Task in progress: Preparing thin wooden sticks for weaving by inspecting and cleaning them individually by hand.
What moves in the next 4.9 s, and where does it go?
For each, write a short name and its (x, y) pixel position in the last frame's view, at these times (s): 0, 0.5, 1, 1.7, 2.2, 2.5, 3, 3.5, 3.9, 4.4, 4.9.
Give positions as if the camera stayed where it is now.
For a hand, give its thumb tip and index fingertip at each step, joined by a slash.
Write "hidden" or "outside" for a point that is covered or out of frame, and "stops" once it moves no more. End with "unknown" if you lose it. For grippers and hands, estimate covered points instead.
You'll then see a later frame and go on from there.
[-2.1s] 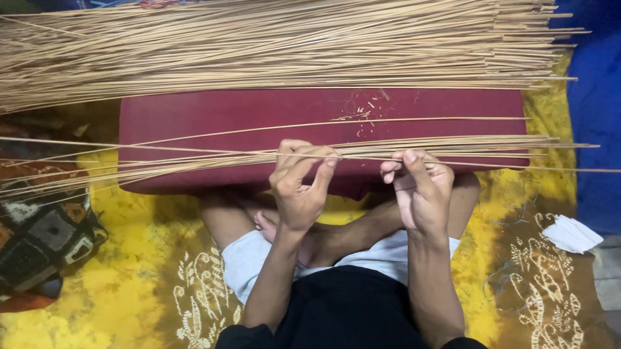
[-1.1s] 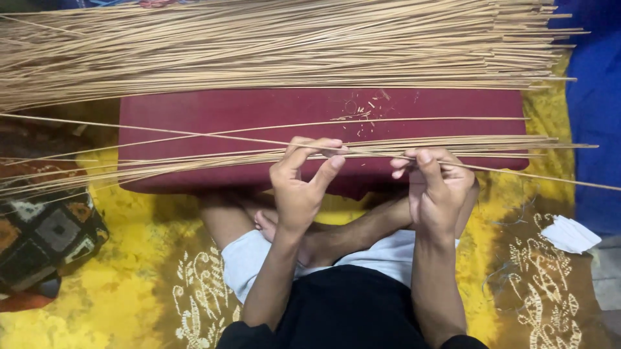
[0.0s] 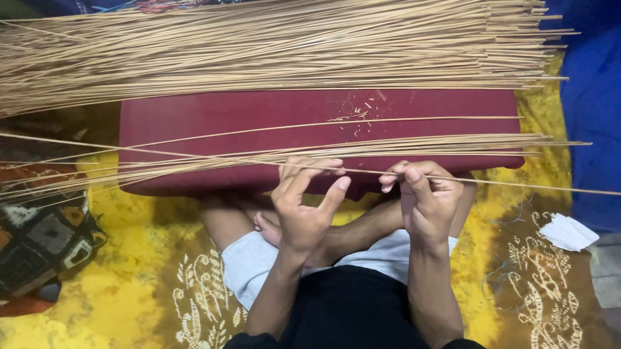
long thin wooden stick: (351, 170) (353, 173) (353, 169) (339, 177) (344, 178) (347, 179) (340, 175) (333, 157) (326, 165) (337, 168) (337, 167)
left hand: (351, 175)/(340, 173) (353, 177)/(342, 177) (335, 171)/(339, 158) (326, 173)/(335, 179) (323, 178)/(331, 180) (324, 177)/(332, 180) (303, 173)/(311, 171) (285, 161)/(293, 157) (297, 166)/(303, 165) (306, 176)/(316, 171) (300, 175)/(308, 170)
right hand: (411, 170)/(398, 171) (411, 169)/(399, 171) (412, 165)/(398, 166) (355, 181)/(349, 178) (373, 172)/(366, 178) (366, 168)/(367, 184) (358, 179)/(354, 178) (366, 102)/(381, 114) (378, 163)/(336, 165) (362, 158)/(349, 171) (344, 168)/(339, 181)

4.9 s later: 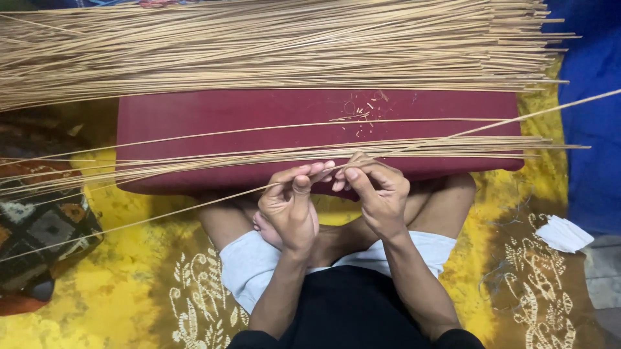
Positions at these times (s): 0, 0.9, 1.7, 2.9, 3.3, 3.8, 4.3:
long thin wooden stick: (338, 167) (337, 165) (337, 159) (334, 162) (330, 151) stops
left hand: (300, 175)/(308, 169) (312, 174)/(317, 170) (291, 169)/(304, 167) (304, 173)/(315, 171) (281, 166)/(297, 162) (278, 167)/(293, 161) (281, 161)/(297, 157)
right hand: (345, 168)/(339, 181) (349, 166)/(344, 168) (358, 163)/(353, 168) (342, 162)/(338, 168) (351, 191)/(352, 197) (376, 105)/(382, 104) (383, 103)/(390, 75)

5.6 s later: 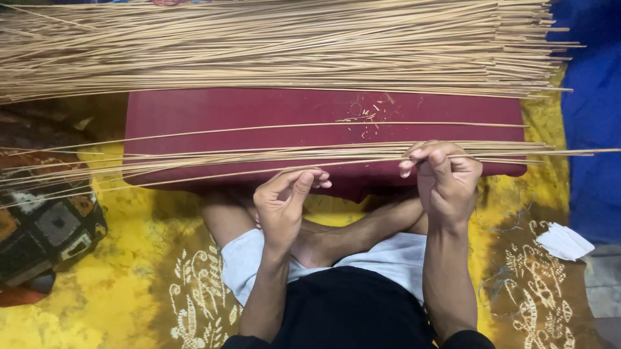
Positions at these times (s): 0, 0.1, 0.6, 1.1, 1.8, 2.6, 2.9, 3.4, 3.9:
long thin wooden stick: (342, 162) (343, 157) (351, 138) (355, 144) (339, 152) (335, 158) (336, 159) (341, 168) (341, 170)
left hand: (313, 172)/(323, 173) (312, 172)/(323, 175) (342, 121)/(343, 130) (346, 150)/(350, 139) (315, 153)/(314, 159) (314, 161)/(311, 163) (311, 159)/(311, 165) (324, 166)/(331, 169) (316, 162)/(330, 166)
right hand: (438, 153)/(420, 158) (442, 151)/(423, 157) (461, 141)/(444, 146) (449, 142)/(429, 148) (423, 155)/(405, 159) (420, 155)/(404, 159) (421, 155)/(403, 159) (392, 160)/(378, 161) (357, 174)/(356, 169)

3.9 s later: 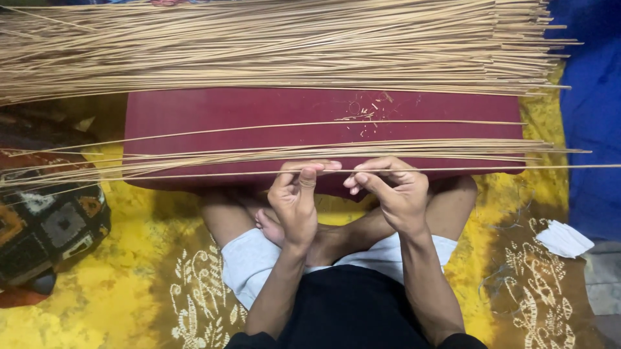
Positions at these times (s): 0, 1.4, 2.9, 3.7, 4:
right hand: (357, 175)/(357, 169) (370, 165)/(368, 161) (371, 176)/(371, 174) (359, 174)/(358, 169) (359, 183)/(357, 184)

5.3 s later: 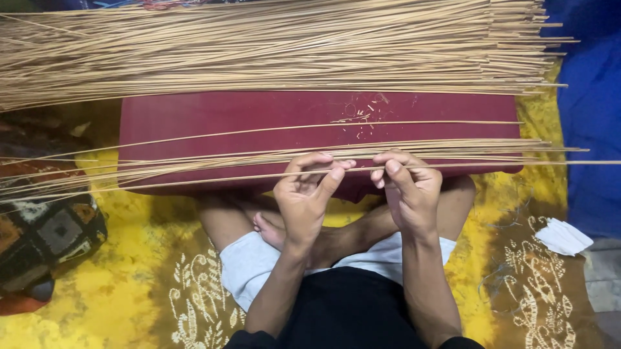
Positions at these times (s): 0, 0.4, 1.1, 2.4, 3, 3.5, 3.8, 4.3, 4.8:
long thin wooden stick: (351, 170) (342, 168) (327, 150) (351, 180) (344, 173) (340, 184) (343, 183) (341, 182) (350, 185)
left hand: (347, 170)/(334, 158) (298, 159)/(281, 152) (263, 153)/(254, 152) (329, 178)/(330, 180) (300, 172)/(302, 170) (308, 180)/(310, 181) (310, 181)/(314, 183) (305, 180)/(309, 180) (332, 180)/(322, 178)
right hand: (392, 163)/(379, 159) (388, 162)/(375, 158) (372, 106)/(373, 111) (381, 161)/(370, 183) (364, 186)/(363, 167) (353, 187)/(351, 181) (368, 181)/(355, 179) (352, 191)/(348, 187) (387, 180)/(358, 182)

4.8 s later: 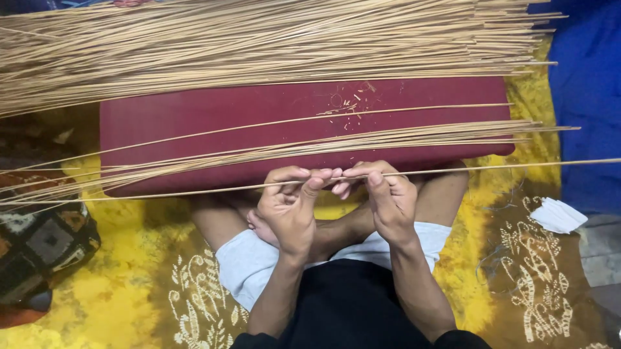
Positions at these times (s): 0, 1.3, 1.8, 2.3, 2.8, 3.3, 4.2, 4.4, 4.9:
long thin wooden stick: (336, 178) (341, 183) (337, 165) (334, 170) (325, 164) (324, 161) (327, 164) (324, 163) (322, 172)
left hand: (317, 174)/(307, 173) (334, 187)/(326, 188) (316, 166)/(314, 167) (317, 166)/(313, 166) (301, 165)/(296, 163) (293, 163)/(289, 162) (293, 170)/(288, 168) (286, 169)/(282, 168) (252, 160)/(250, 152)
right hand: (373, 171)/(344, 175) (359, 174)/(356, 180) (392, 149)/(347, 157) (347, 173)/(345, 165) (344, 175)/(340, 154) (374, 159)/(380, 152) (391, 149)/(389, 154) (419, 150)/(400, 152) (409, 149)/(396, 155)

